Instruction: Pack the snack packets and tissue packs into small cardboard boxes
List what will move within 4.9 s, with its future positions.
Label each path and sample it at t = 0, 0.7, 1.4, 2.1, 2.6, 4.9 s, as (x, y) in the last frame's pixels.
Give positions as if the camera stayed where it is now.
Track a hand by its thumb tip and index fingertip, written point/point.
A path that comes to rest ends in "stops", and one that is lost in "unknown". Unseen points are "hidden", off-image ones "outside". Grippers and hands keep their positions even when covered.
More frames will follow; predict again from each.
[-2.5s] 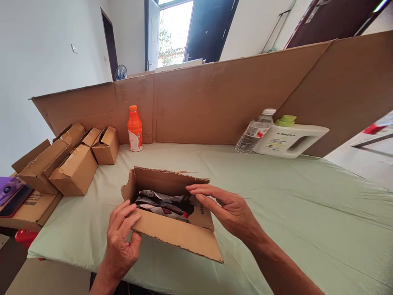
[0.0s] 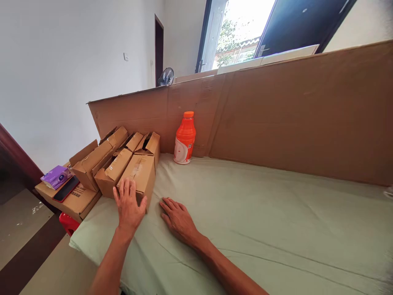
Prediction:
left hand: (141, 195)/(135, 180) (153, 216)/(150, 211) (175, 236)/(172, 227) (170, 230)/(170, 213) (166, 223)/(158, 198) (165, 220)/(155, 198)
right hand: (163, 213)/(158, 203) (162, 212)/(157, 203) (170, 213)/(164, 206) (152, 183)/(148, 179) (148, 176)/(149, 180) (142, 175)/(139, 180)

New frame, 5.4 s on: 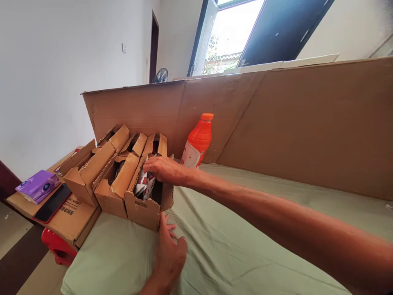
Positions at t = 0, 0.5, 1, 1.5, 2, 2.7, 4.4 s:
white Super Meal snack packet: (146, 183) (222, 145) (264, 161) stops
pink snack packet: hidden (140, 183) (140, 183) (142, 186) (146, 190) (266, 174) (251, 171)
left hand: (182, 241)/(162, 211) (179, 234)/(159, 207) (179, 237)/(164, 209) (182, 241)/(163, 211) (180, 240)/(162, 210) (178, 230)/(159, 205) (181, 244)/(168, 218)
right hand: (151, 173)/(146, 178) (253, 133)/(239, 142) (295, 143)/(279, 141) (148, 174)/(138, 177) (146, 180)/(144, 182) (274, 164)/(271, 168) unknown

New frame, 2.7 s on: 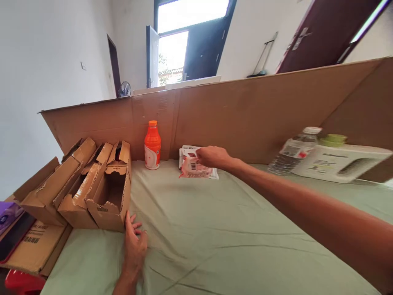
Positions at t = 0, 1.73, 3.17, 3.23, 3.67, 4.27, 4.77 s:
pink snack packet: (195, 167) (182, 171) stops
red snack packet: hidden hidden (189, 168) (196, 169) (182, 181) stops
red snack packet: hidden hidden (120, 155) (120, 155) (120, 155) (125, 140) (129, 126)
left hand: (144, 230)/(128, 211) (149, 243)/(139, 221) (145, 232)/(134, 213) (145, 233)/(134, 213) (147, 238)/(138, 218) (152, 244)/(151, 226) (148, 237)/(149, 223)

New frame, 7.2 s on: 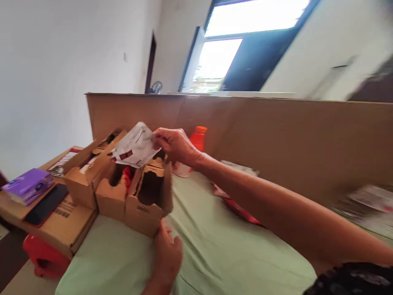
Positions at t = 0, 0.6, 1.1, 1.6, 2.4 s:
white snack packet with brown label: (136, 147) (256, 186) stops
red snack packet: (127, 176) (127, 176) (126, 176) (117, 176) (294, 206)
left hand: (174, 239)/(164, 218) (176, 239)/(163, 213) (175, 244)/(164, 220) (176, 245)/(167, 224) (174, 232)/(162, 210)
right hand: (154, 139)/(150, 142) (273, 160)/(260, 159) (129, 169)/(123, 172) (124, 164)/(124, 167) unknown

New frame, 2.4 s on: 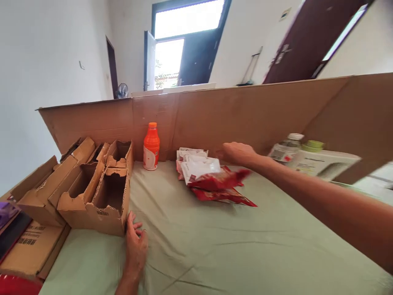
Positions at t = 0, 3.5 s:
left hand: (142, 230)/(132, 212) (149, 242)/(138, 221)

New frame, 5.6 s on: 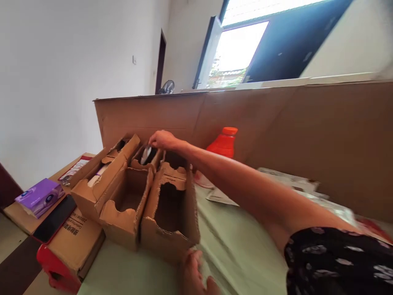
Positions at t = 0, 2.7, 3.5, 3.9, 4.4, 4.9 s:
long-flapped cardboard box: (98, 184) (98, 184) (98, 184) (96, 190) (104, 191) (100, 191)
purple tissue pack: (98, 175) (102, 155) (308, 266) stops
left hand: (207, 283)/(198, 250) (203, 276)/(186, 240) (92, 239)/(69, 223) (97, 219)/(70, 204) (99, 223)/(76, 204) (102, 222)/(75, 204)
right hand: (150, 145)/(148, 145) (123, 161)/(121, 146) (194, 176)/(188, 174) (100, 170)/(100, 175) unknown

